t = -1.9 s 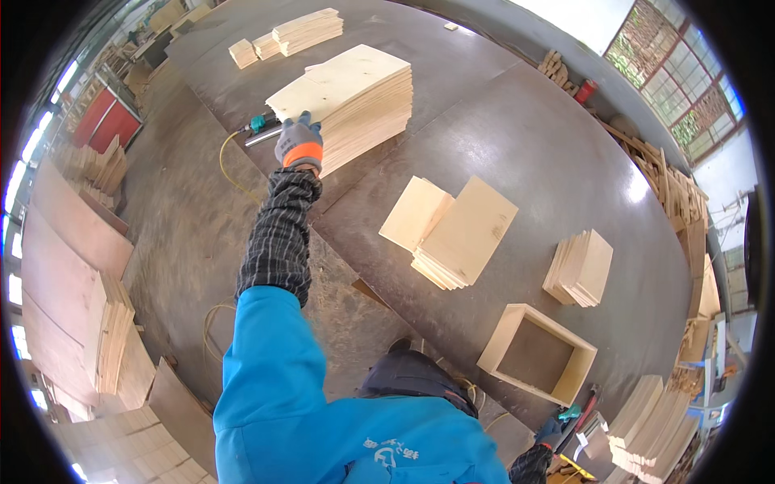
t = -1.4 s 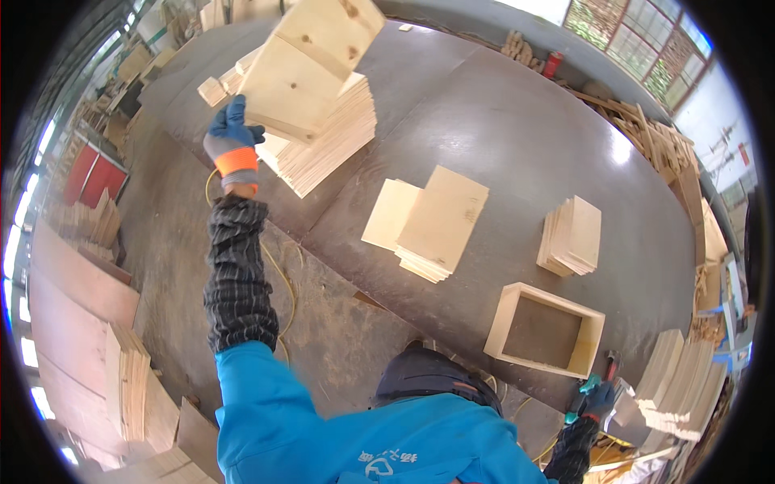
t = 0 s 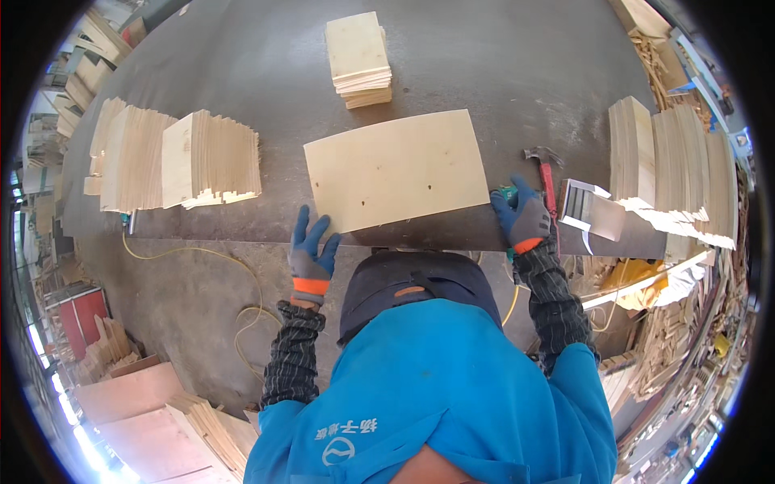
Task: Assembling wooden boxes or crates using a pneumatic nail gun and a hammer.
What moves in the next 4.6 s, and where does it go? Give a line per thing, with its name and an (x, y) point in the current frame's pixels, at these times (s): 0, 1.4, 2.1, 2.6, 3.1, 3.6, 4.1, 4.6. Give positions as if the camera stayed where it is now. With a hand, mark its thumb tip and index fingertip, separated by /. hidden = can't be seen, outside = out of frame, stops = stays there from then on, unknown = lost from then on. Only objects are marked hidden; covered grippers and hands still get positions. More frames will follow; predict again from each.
large plywood panel with knots: (396, 171) (391, 167) (393, 151) stops
teal pneumatic nail gun: (509, 197) (509, 197) (509, 197) (509, 197) (509, 197) (514, 205) (523, 210) (545, 218)
yellow air hose: (513, 302) (513, 302) (513, 302) (513, 302) (513, 302) (513, 302) (512, 319) (509, 336)
left hand: (339, 237)/(330, 217) (338, 227)/(326, 209) (330, 201)/(322, 181) (331, 201)/(325, 182) (390, 205)/(385, 171) (432, 194)/(433, 177) stops
right hand: (495, 201)/(511, 184) (481, 208)/(476, 177) (483, 197)/(475, 171) (480, 195)/(475, 170) (476, 196)/(474, 170) (506, 212)/(518, 185) (507, 229)/(541, 211) (535, 239)/(535, 238)

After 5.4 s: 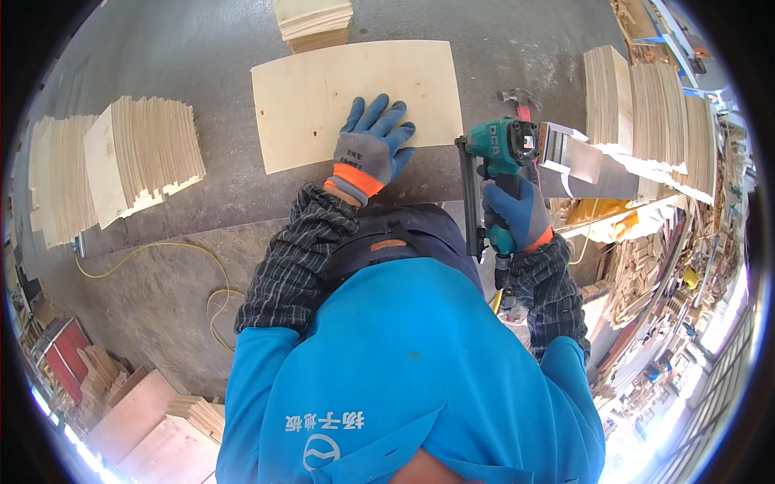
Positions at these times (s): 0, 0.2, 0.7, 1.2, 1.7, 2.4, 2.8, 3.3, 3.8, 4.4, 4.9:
large plywood panel with knots: (357, 102) (358, 102) (356, 100) (389, 98) (432, 92) stops
teal pneumatic nail gun: (496, 162) (497, 163) (534, 192) (537, 214) (498, 187) (417, 171) (417, 173) (455, 167) (472, 167) (495, 164) (522, 164)
yellow air hose: (498, 301) (498, 302) (509, 314) (507, 325) (496, 317) hidden hidden (480, 302) (486, 302) (497, 299) (496, 305)
left hand: (410, 146)/(410, 126) (411, 146)/(410, 125) (382, 159)/(378, 120) (333, 170)/(323, 139) (383, 164)/(379, 132) (383, 164)/(383, 132) (386, 165)/(384, 132) (385, 163)/(381, 133) (382, 163)/(379, 134) (381, 162)/(378, 134) (372, 172)/(366, 137)
right hand: (489, 190)/(482, 179) (490, 188)/(482, 175) (528, 213)/(521, 200) (529, 230)/(526, 225) (495, 221)/(488, 199) (425, 206)/(427, 197) (423, 207)/(425, 199) (460, 197)/(451, 178) (473, 194)/(464, 176) (493, 190)/(483, 173) (521, 202)/(502, 170)

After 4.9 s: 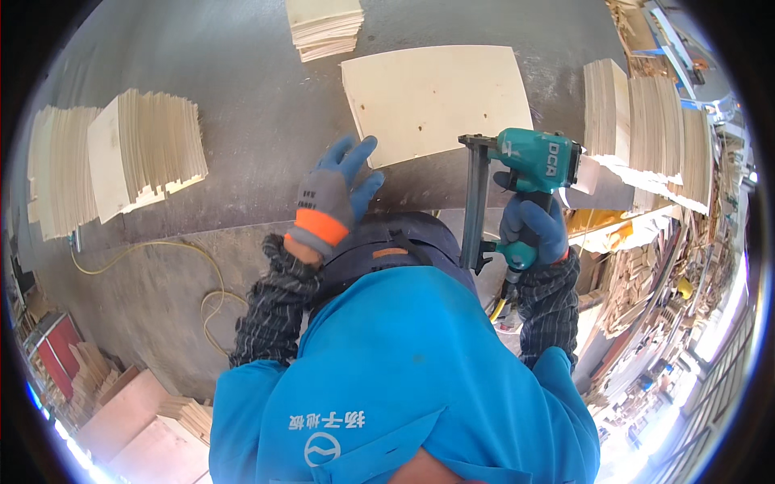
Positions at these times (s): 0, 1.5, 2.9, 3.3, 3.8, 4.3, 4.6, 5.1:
large plywood panel with knots: (436, 100) hidden (458, 87) stops
teal pneumatic nail gun: (526, 174) (493, 171) (572, 279) (583, 269) (590, 345) (586, 353) (582, 370) (569, 381)
yellow air hose: (496, 311) (501, 304) (497, 360) (520, 361) (528, 378) (520, 369) (520, 365) (510, 366)
right hand: (523, 210)/(504, 179) (492, 198)/(483, 181) (565, 292)/(551, 290) (575, 286)/(568, 275) (583, 346)/(578, 341) (577, 353)/(573, 347) (574, 373)/(569, 365) (560, 378)/(549, 376)

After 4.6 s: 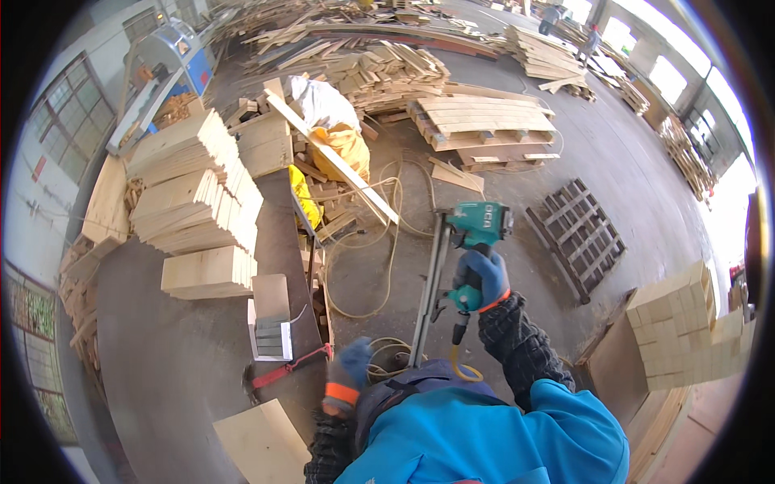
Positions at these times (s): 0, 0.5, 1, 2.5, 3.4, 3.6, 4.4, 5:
teal pneumatic nail gun: (470, 237) (488, 255) (496, 263) (468, 250) (438, 266) (441, 269) (442, 275) (460, 285)
strip of metal staples: hidden hidden hidden (284, 256) (384, 266) (388, 267) hidden hidden
yellow air hose: (464, 371) (472, 370) (480, 379) (436, 366) (395, 395) (395, 395) (396, 397) (426, 395)
left hand: (366, 348)/(366, 342) (260, 316)/(258, 310) (263, 320)/(267, 307) (276, 269)/(278, 265) (374, 279)/(377, 277) (380, 282)/(382, 280) (401, 278)/(397, 278) (366, 378)/(370, 355)
right hand: (474, 255)/(466, 263) (485, 276)/(485, 293) (498, 279)/(496, 292) (467, 280)/(459, 290) (452, 284)/(417, 268) (455, 286)/(421, 272) (457, 293)/(421, 278) (479, 284)/(453, 268)

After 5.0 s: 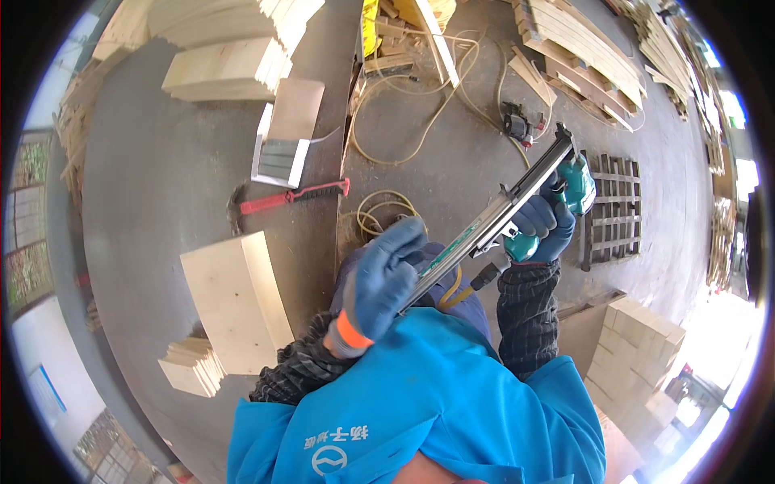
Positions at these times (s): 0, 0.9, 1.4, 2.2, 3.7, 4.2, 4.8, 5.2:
rectangular wooden box frame: (266, 290) (266, 290) (266, 290) (266, 290) (289, 246) hidden hidden hidden
teal pneumatic nail gun: (551, 194) (557, 161) (577, 130) (488, 277) (248, 56) (275, 286) (279, 296) (275, 302)
yellow air hose: (453, 299) (534, 283) (513, 260) (463, 398) (384, 302) (358, 349) (363, 346) (358, 352)
left hand: (409, 259)/(416, 224) (491, 254)/(476, 234) (490, 288)/(489, 264) (418, 436)/(413, 436) (283, 342)/(255, 350) (279, 323)/(257, 325) stops
right hand: (570, 207)/(556, 172) (571, 158)/(544, 148) (591, 124)/(583, 116) (503, 273)/(498, 273) (272, 66)/(316, 71) (298, 301)/(294, 293) (302, 309)/(294, 300) (298, 317)/(301, 309)

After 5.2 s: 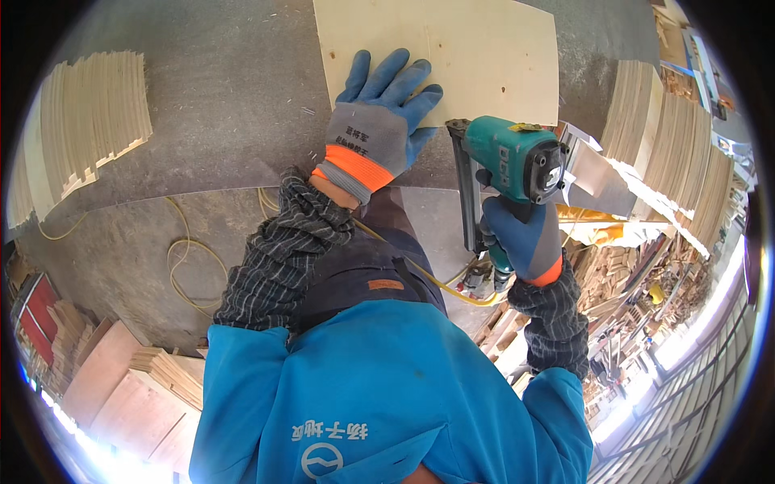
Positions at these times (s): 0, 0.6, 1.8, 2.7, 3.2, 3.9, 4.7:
large plywood panel with knots: (438, 54) (442, 56) (452, 56) (460, 55) (461, 53) (491, 64) (434, 97)
teal pneumatic nail gun: (506, 167) (539, 169) (562, 168) (578, 168) (582, 170) (538, 197) (501, 122)
yellow air hose: (451, 290) (456, 292) (472, 291) (478, 289) (480, 287) (458, 297) (464, 284)
left hand: (429, 124)/(436, 92) (427, 124)/(437, 93) (422, 126)/(434, 93) (421, 126)/(432, 91) (422, 127)/(431, 94) (385, 24)/outside (316, 185)/(314, 135)
right hand: (491, 204)/(486, 197) (523, 197)/(515, 178) (549, 189)/(541, 187) (563, 188)/(557, 187) (568, 190)/(559, 184) (532, 212)/(531, 210) (501, 159)/(500, 144)

